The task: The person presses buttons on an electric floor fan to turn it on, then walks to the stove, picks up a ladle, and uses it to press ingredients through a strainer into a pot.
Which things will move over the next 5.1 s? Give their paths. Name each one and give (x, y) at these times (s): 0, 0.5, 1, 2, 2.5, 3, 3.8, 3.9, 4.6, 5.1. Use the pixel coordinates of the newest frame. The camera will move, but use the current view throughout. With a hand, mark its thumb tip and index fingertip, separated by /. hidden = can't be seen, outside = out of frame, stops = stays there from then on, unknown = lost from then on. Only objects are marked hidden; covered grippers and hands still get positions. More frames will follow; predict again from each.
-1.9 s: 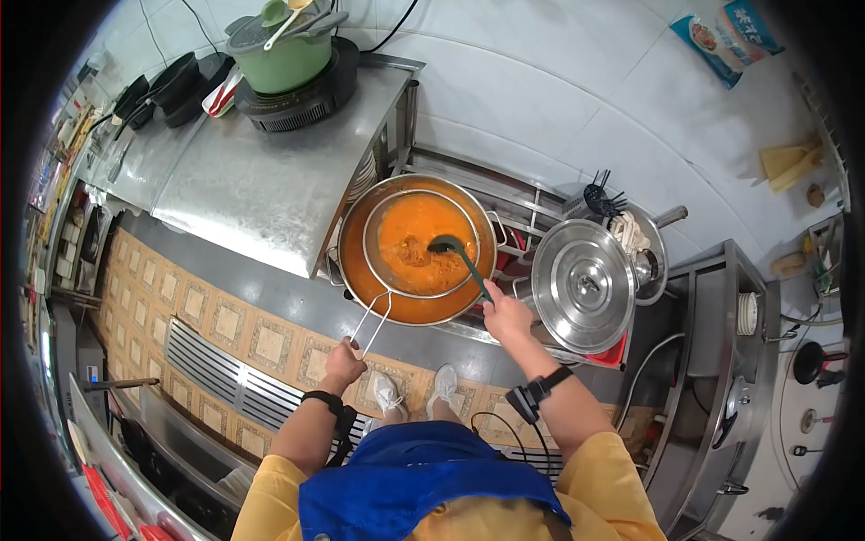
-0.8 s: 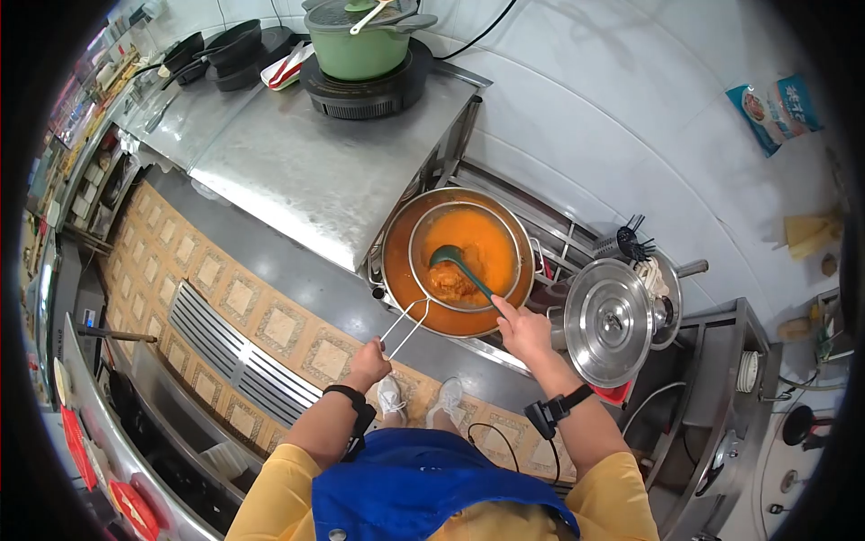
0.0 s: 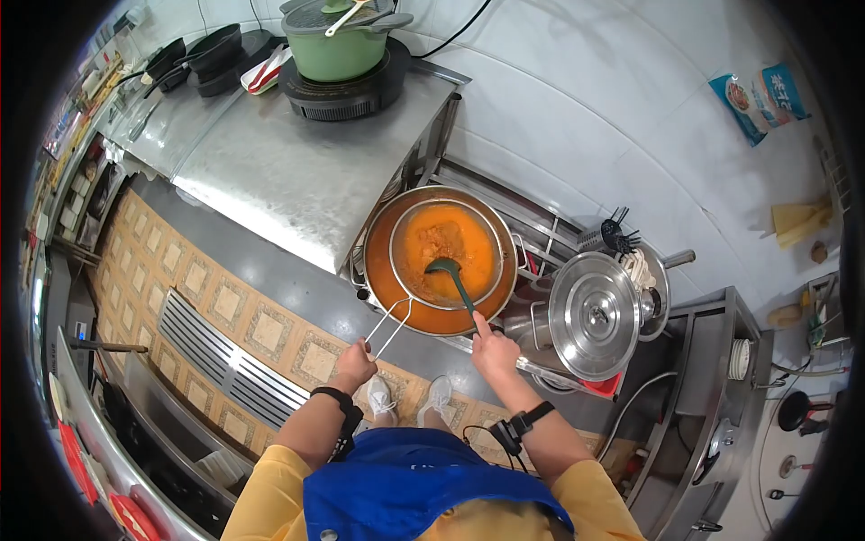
dark green ladle: (459, 285) (477, 265) (479, 239) (475, 322) (465, 287) (496, 254) (487, 310) (488, 298) (471, 291) (457, 271)
right hand: (476, 338)/(479, 313) (490, 312)/(496, 292) (482, 273)/(487, 263) (492, 370)/(495, 345) (476, 337)/(480, 314) (506, 299)/(511, 278) (506, 350)/(508, 326) (505, 341)/(508, 317) (492, 352)/(491, 322) (479, 324)/(475, 295)

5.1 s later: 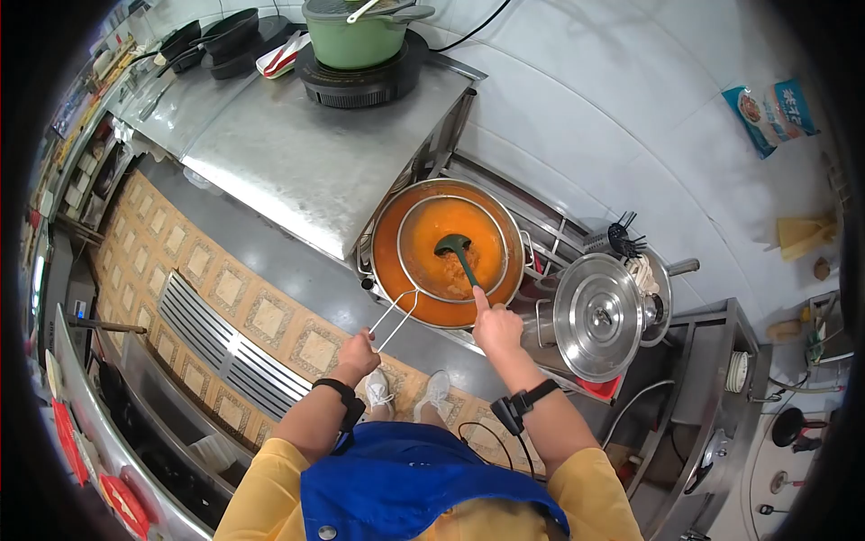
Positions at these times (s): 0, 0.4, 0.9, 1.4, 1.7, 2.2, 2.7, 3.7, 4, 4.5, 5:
dark green ladle: (465, 264) (468, 227) (451, 272) (491, 307) (465, 279) (447, 263) (490, 307) (479, 273) (482, 288) (480, 282) (485, 237)
right hand: (484, 318)/(482, 289) (470, 268)/(478, 245) (471, 316)/(469, 289) (521, 348)/(515, 322) (485, 326)/(483, 298) (457, 307)/(460, 283) (515, 345)/(511, 320) (475, 318)/(484, 297) (481, 336)/(489, 314) (485, 333)/(490, 308) (489, 284)/(494, 261)

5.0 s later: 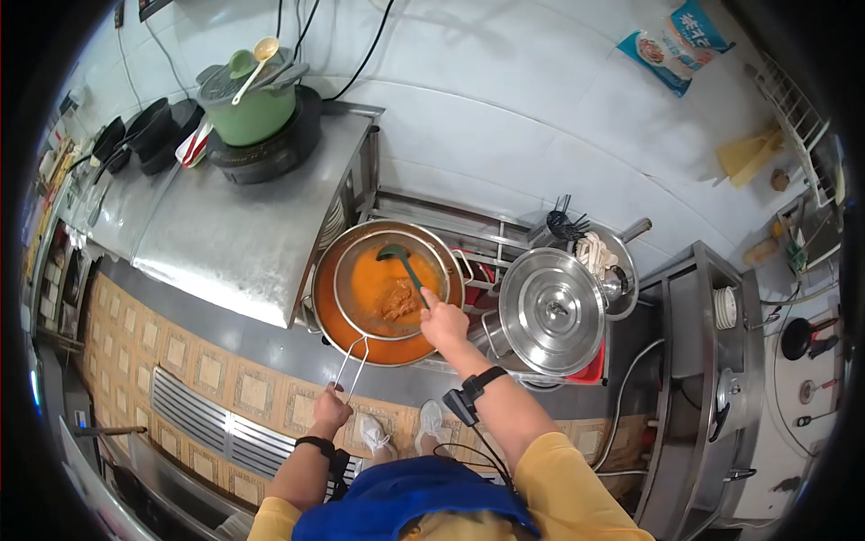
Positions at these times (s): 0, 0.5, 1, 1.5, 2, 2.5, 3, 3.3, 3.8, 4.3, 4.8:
dark green ladle: (409, 270) (442, 294) (410, 286) (381, 272) (407, 328) (418, 324) (414, 289) (417, 296) (423, 331) (433, 308) (411, 292)
right hand: (426, 313)/(425, 291) (465, 347)/(464, 320) (429, 331)/(427, 305) (394, 311)/(399, 286) (447, 363)/(439, 343) (446, 366)/(439, 341) (435, 333)/(437, 312) (428, 340)/(432, 315) (451, 382)/(446, 354) (456, 355)/(454, 328) (422, 341)/(426, 314)

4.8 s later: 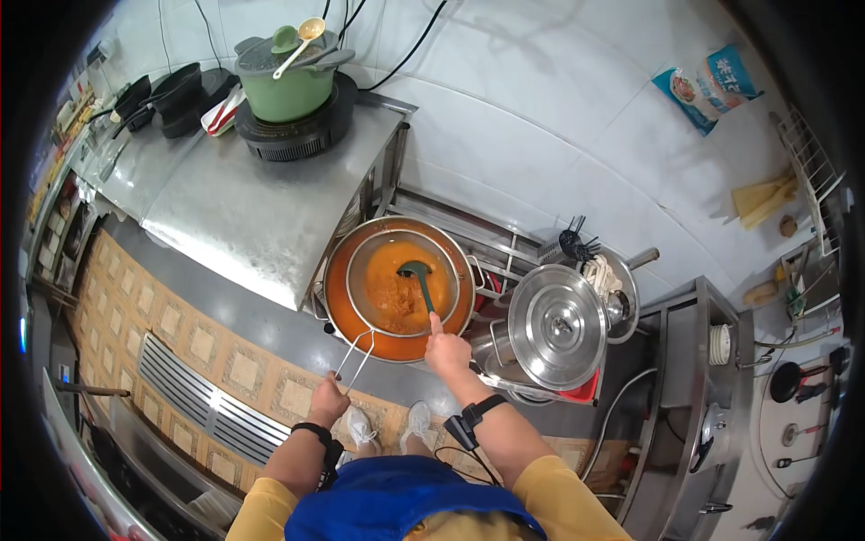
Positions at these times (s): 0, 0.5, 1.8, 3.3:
dark green ladle: (426, 291) (432, 314) (435, 276) (405, 305)
right hand: (431, 340)/(437, 314) (450, 365)/(451, 338) (437, 312)/(445, 296) (421, 355)/(424, 329)

